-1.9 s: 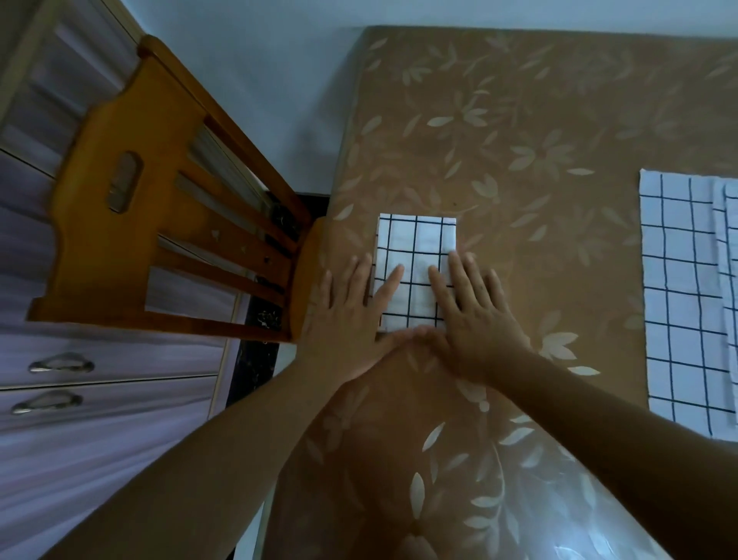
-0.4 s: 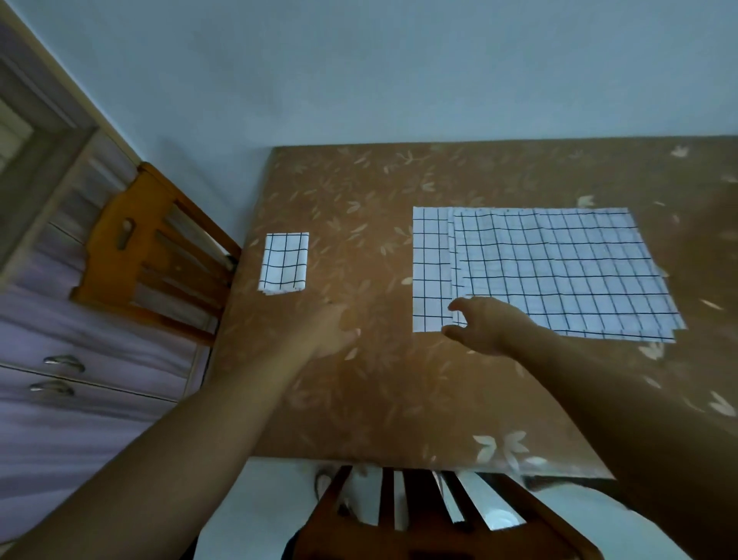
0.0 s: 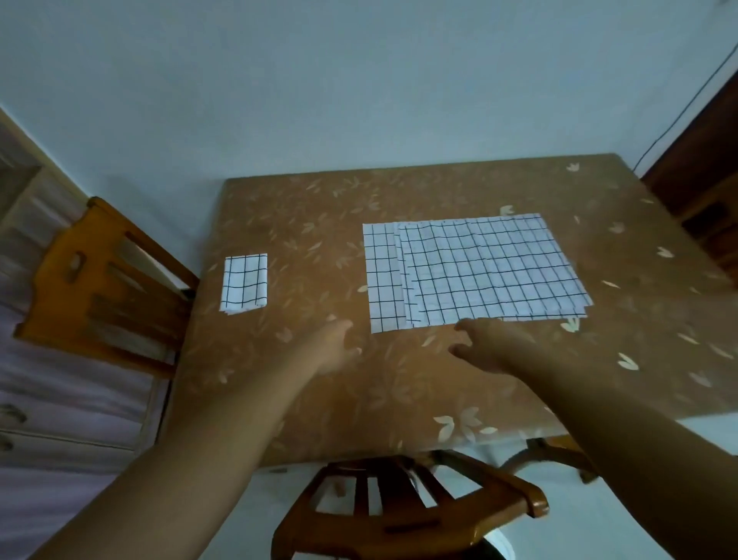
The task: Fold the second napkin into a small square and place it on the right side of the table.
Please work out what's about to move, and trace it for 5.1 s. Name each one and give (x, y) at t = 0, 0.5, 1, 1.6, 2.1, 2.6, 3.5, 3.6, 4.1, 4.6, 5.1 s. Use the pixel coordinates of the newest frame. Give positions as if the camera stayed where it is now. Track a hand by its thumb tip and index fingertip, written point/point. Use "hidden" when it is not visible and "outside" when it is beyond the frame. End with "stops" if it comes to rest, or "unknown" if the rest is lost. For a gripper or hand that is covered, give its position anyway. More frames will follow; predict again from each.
white napkin with black grid: (487, 266) (487, 266) (487, 266) (487, 266) (468, 281) (484, 282) (386, 346) (385, 346) (442, 351) (497, 328) (537, 301)
left hand: (360, 350)/(349, 323) (416, 371)/(411, 343) (483, 342)/(479, 321) (479, 323)/(471, 296) (494, 322)/(476, 296) (488, 285)/(493, 264) (402, 292)/(417, 258) (395, 297)/(415, 263) (428, 342)/(427, 341) (458, 310)/(462, 309) (649, 294)/(680, 268)
right hand: (449, 344)/(458, 323) (517, 373)/(524, 353) (538, 333)/(535, 314) (512, 316)/(511, 286) (516, 299)/(514, 300) (527, 274)/(530, 294) (441, 335)/(437, 296) (448, 346)/(447, 328) (609, 286)/(593, 281) (698, 285)/(693, 268) (736, 283)/(686, 260)

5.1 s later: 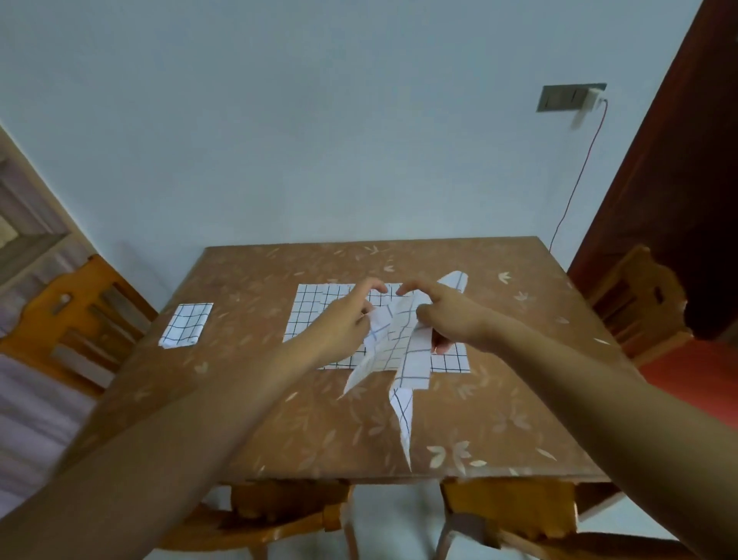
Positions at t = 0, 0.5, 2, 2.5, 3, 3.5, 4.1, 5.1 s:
white napkin with black grid: (400, 346) (419, 353) (381, 329) (396, 335) (423, 338) (420, 347) (359, 336) (392, 319)
left hand: (367, 313)/(385, 295) (421, 344)/(406, 291) (317, 281)/(313, 260) (330, 285)/(330, 265) (317, 272)/(323, 264) (419, 268)/(411, 280) (338, 222)/(336, 238) (293, 262)/(333, 283)
right hand: (430, 308)/(402, 292) (439, 284)/(431, 283) (448, 259)/(447, 267) (465, 265)/(464, 270) (461, 260)/(464, 270) (436, 260)/(441, 269) (462, 332)/(474, 351) (445, 245)/(405, 273)

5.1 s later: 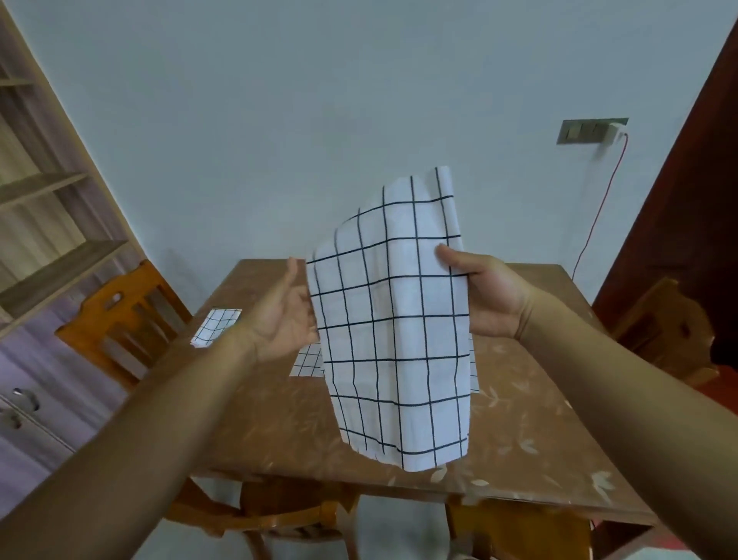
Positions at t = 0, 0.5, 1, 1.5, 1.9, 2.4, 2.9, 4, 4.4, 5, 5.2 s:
white napkin with black grid: (392, 323) (404, 348) (395, 350) (388, 340) (379, 344) (391, 346) (370, 352) (305, 315) (296, 306) (293, 314) (304, 310)
left hand: (305, 263)/(341, 287) (355, 312)/(354, 305) (344, 316)/(341, 303) (331, 311)/(333, 298) (325, 307)/(326, 305) (331, 323)/(329, 313) (369, 304)/(368, 305) (285, 270)/(283, 269) (264, 261)/(264, 257) (258, 278)/(279, 285) (277, 300)/(288, 298)
right hand: (436, 255)/(401, 279) (454, 302)/(437, 310) (454, 311)/(458, 288) (441, 312)/(439, 298) (439, 312)/(445, 319) (425, 286)/(443, 300) (404, 319)/(410, 318) (348, 272)/(346, 281) (338, 261)/(331, 275) (314, 276)/(309, 282) (326, 276)/(315, 288)

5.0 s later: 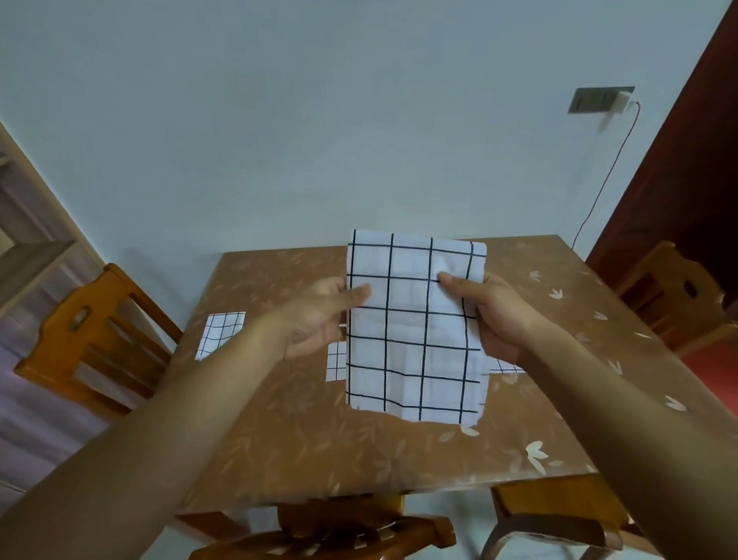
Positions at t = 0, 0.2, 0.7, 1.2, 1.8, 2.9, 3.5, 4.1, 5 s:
white napkin with black grid: (415, 327) (419, 319) (411, 315) (421, 305) (402, 344) (485, 343) (643, 379) (652, 418) (607, 407)
left hand: (379, 288)/(375, 291) (382, 311)/(386, 305) (383, 288)/(389, 287) (366, 296)/(380, 283) (364, 316)/(376, 281) (463, 314)/(464, 315) (605, 363)/(618, 339) (617, 379)/(620, 373) (580, 422)/(583, 399)
right hand: (440, 279)/(423, 285) (453, 278)/(426, 292) (436, 306)/(426, 301) (463, 307)/(447, 291) (450, 342)/(439, 311) (494, 322)/(501, 302) (667, 368)/(653, 366) (657, 407)/(644, 396) (639, 422)/(626, 398)

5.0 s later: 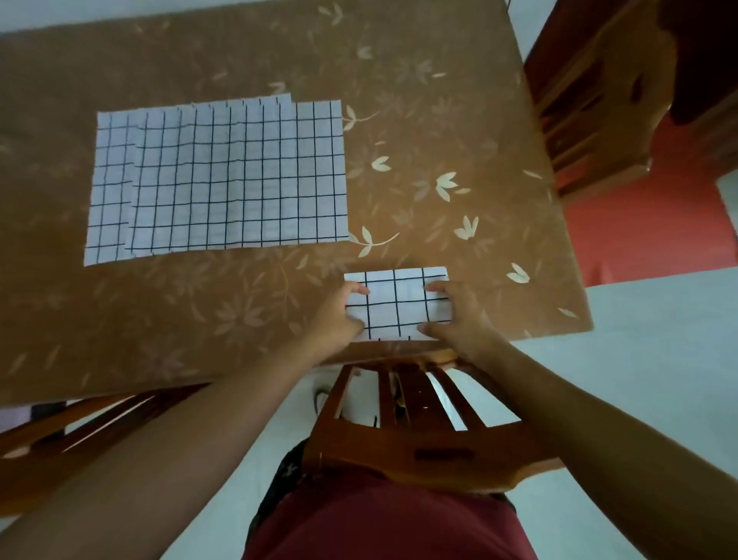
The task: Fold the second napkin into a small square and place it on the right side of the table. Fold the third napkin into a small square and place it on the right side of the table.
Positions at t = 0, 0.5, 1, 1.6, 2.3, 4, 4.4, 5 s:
white napkin with black grid: (398, 304) (402, 288) stops
left hand: (356, 324)/(370, 295) (393, 330)/(378, 296) (375, 308)/(369, 300) (391, 296)/(381, 269) (391, 320)/(377, 279) unknown
right hand: (423, 325)/(427, 290) (440, 310)/(436, 293) (425, 308)/(432, 296) (399, 306)/(399, 264) (419, 324)/(413, 270) (119, 413)/(147, 367) (165, 355)/(189, 325) (253, 260)/(260, 231)

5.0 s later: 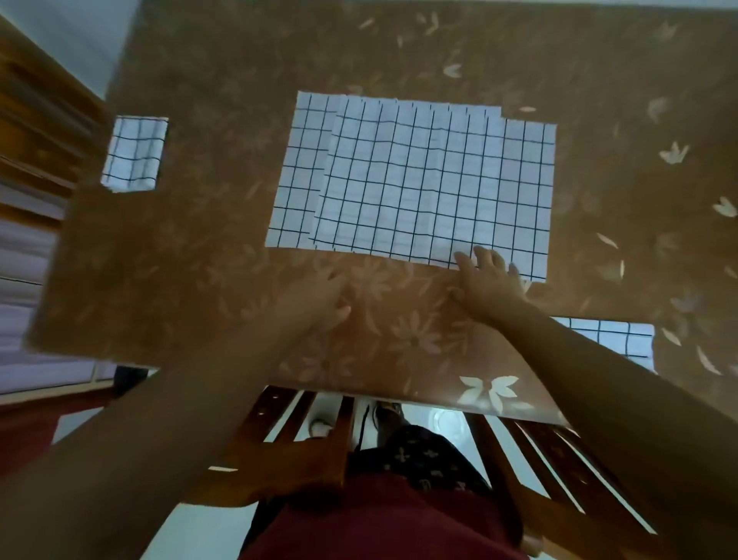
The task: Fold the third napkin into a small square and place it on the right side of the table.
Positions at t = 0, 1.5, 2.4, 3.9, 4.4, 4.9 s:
white napkin with black grid: (436, 185) (421, 193) (360, 283) (399, 290) (386, 336) (394, 321)
left hand: (348, 305)/(351, 277) (330, 214)/(333, 213) (162, 221)/(170, 217) (367, 303)/(389, 277) (405, 336)/(443, 295) (396, 318)/(419, 289)
right hand: (452, 287)/(459, 255) (451, 243)/(469, 223) (482, 306)/(513, 321) (473, 289)/(451, 286) (486, 298)/(449, 283) (475, 306)/(453, 291)

